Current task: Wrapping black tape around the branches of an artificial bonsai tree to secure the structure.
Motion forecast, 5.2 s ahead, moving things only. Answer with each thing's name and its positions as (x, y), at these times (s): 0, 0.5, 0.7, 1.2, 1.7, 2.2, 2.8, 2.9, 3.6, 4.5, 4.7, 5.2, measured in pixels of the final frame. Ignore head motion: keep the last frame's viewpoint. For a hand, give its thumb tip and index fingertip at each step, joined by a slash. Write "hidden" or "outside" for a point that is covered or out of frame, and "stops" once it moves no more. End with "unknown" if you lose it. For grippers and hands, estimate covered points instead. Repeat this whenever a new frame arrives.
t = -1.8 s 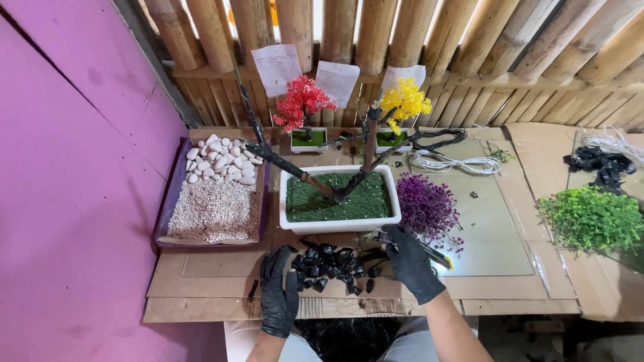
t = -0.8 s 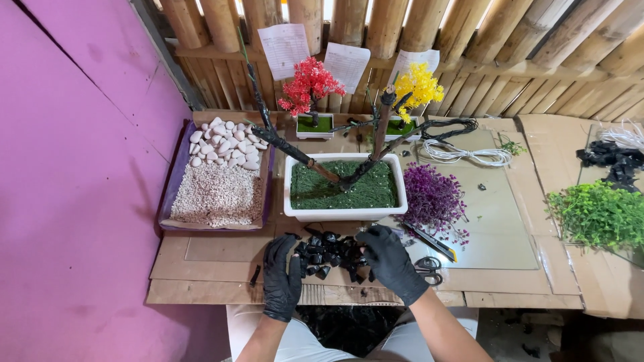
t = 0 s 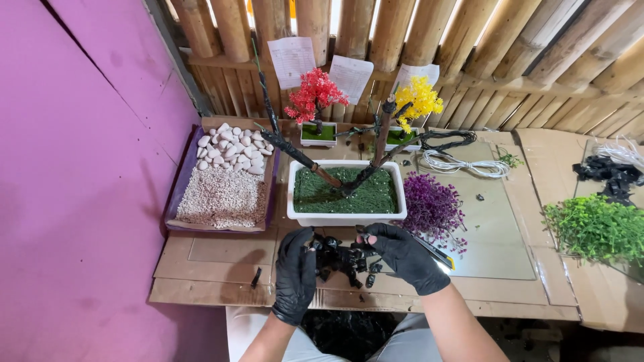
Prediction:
black tape strip: (362, 233) (368, 230) (370, 233) (370, 232) (342, 214) (325, 206) (317, 206) (324, 205) (378, 214) (375, 201) (376, 195) (374, 178)
left hand: (309, 250)/(311, 231) (361, 225)/(369, 213) (361, 227)/(364, 224) (325, 205)/(333, 205) (336, 199)/(342, 203) (311, 177)/(327, 188) (258, 179)/(266, 178) (263, 181)/(273, 183) (374, 218)/(370, 190) (366, 193)/(369, 184) (363, 186)/(366, 177) (363, 160)/(361, 154)
right hand: (370, 238)/(363, 232) (375, 229)/(369, 232) (382, 228)/(376, 231) (397, 223)/(392, 228) (350, 237)/(351, 208) (334, 240)/(334, 238) (357, 232)/(353, 231) (368, 229)/(367, 225) (383, 208)/(388, 202) (374, 209)/(372, 208) (382, 201)/(380, 198) (380, 187)/(383, 189)

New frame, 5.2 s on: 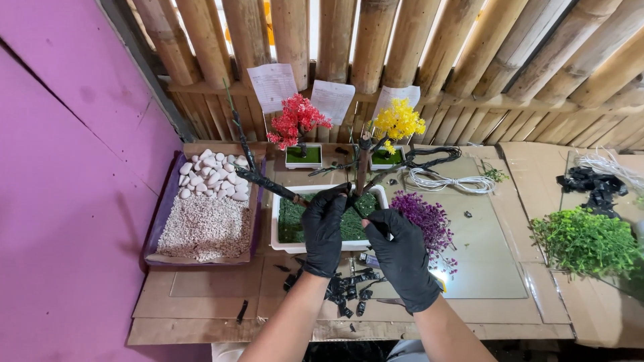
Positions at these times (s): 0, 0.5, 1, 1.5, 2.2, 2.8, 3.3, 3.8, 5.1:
black tape strip: (357, 209) (356, 208) (359, 208) (360, 206) (360, 206) (370, 201) (371, 193) (368, 188) (362, 191)
left hand: (345, 191)/(344, 184) (344, 192)/(349, 188) (346, 191)/(352, 187) (348, 189)/(349, 184) (347, 196)/(353, 189) (356, 196)/(353, 186) (357, 194)/(354, 185) (354, 194)/(353, 184) (358, 186)/(354, 181)
right hand: (363, 220)/(367, 221) (362, 225)/(365, 228) (364, 225)/(368, 226) (367, 224)/(371, 227) (367, 225)/(371, 226) (379, 204)/(385, 207) (379, 191)/(386, 193) (377, 182)/(380, 184) (384, 145)/(364, 153)

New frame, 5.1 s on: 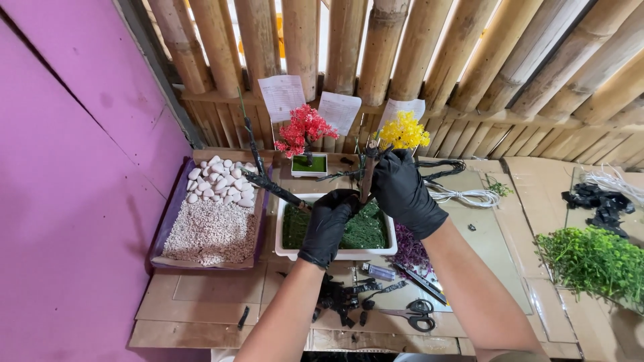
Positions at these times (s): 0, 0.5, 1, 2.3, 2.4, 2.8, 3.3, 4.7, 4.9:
black tape strip: (366, 199) (359, 184) (356, 183) (345, 193) (346, 192) (345, 192) (341, 187) (352, 214) (354, 216)
left hand: (362, 195)/(359, 190) (362, 195)/(359, 188) (348, 195)/(353, 190) (354, 193)/(356, 189) (354, 194)/(357, 189) (350, 195)/(352, 190) (346, 194)/(343, 188) (350, 221)/(346, 213) (353, 227)/(350, 224)
right hand: (389, 155)/(369, 162) (384, 141)/(359, 152) (377, 153)/(358, 145) (352, 203)/(359, 192) (354, 201)/(359, 192) stops

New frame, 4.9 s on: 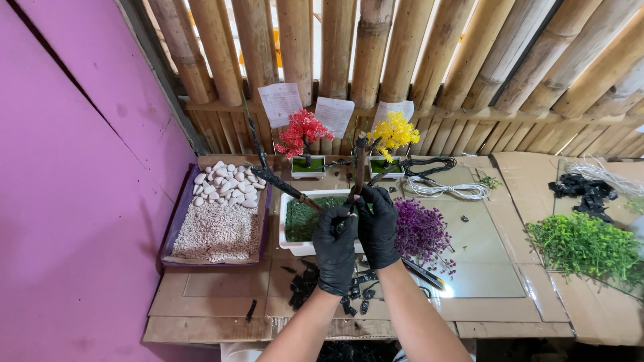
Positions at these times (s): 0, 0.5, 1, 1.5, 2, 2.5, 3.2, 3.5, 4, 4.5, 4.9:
black tape strip: (351, 205) (359, 208) (355, 207) (363, 205) (375, 208) (381, 206) (376, 204) (377, 216) (373, 210) (369, 199) (369, 199)
left hand: (351, 215)/(348, 213) (368, 217)/(366, 217) (354, 222)/(348, 213) (350, 192)/(353, 185) (355, 193)/(352, 185) (354, 194)/(354, 186) (358, 192)/(354, 185) stops
right hand: (354, 192)/(357, 185) (373, 199)/(370, 188) (345, 211)/(361, 195) (366, 212)/(371, 210) (392, 227)/(399, 222) (437, 244)/(441, 227) (385, 218)/(389, 213) (394, 239)/(397, 236) (422, 239)/(429, 219) (373, 198)/(372, 208) (375, 207)/(378, 200)

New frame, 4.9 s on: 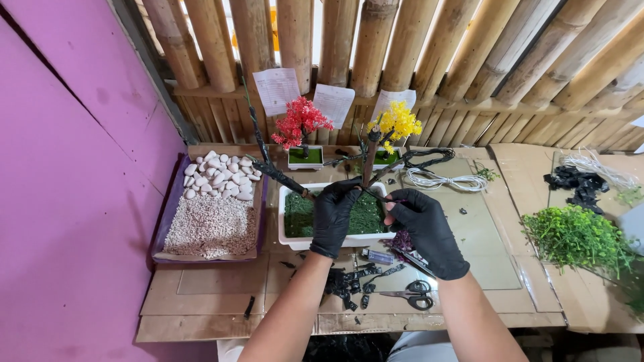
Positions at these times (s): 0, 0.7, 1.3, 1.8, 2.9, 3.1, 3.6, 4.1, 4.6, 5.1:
black tape strip: (375, 196) (378, 201) (380, 201) (381, 191) (373, 178) (370, 177) (359, 171) (354, 168) (353, 171) (333, 183)
left hand: (363, 187)/(360, 180) (363, 188)/(359, 182) (362, 187)/(359, 181) (362, 185)/(360, 179) (355, 170)/(357, 168) (343, 175)/(351, 170) (350, 180)/(349, 170) (351, 175)/(347, 168) (354, 173)/(347, 171) (351, 182)/(340, 179)
right hand: (383, 205)/(385, 198) (385, 213)/(389, 214) (392, 213)/(393, 217) (398, 193)/(399, 196) (378, 150)/(381, 153) (372, 136)/(376, 143) (370, 123)/(366, 133) (365, 128)/(355, 134) (369, 140)/(369, 137) (401, 174)/(400, 166)

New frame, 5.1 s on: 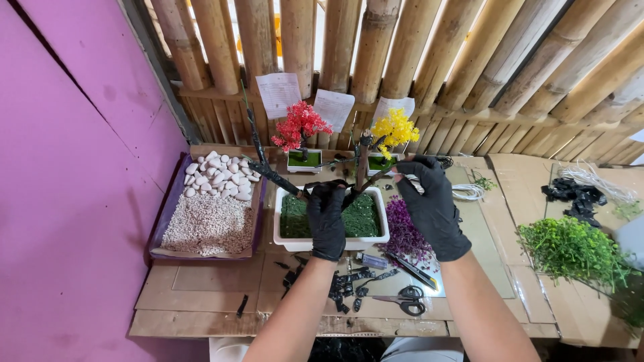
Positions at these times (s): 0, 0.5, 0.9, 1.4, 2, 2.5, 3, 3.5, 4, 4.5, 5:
black tape strip: (328, 184) (339, 196) (340, 197) (321, 206) (327, 212) (327, 205) (325, 210) (321, 212) (333, 209) (357, 215) (368, 209)
left hand: (345, 183)/(335, 180) (340, 195)/(335, 195) (336, 205)/(328, 197) (298, 221)/(289, 203) (280, 224)/(251, 210) (323, 212)/(319, 198) (316, 223)/(317, 211) (312, 216)/(315, 221) (322, 220)/(324, 228) (365, 237)/(366, 243) (370, 229)/(374, 227)
right hand: (393, 175)/(392, 168) (372, 216)/(372, 210) (348, 203)/(341, 195) (343, 195)/(339, 195) (345, 196)/(344, 193) (344, 195)/(341, 197) (342, 197)/(342, 198) (334, 205)/(332, 206) (343, 209)/(349, 205) (349, 193)/(358, 195) (363, 191)/(366, 191)

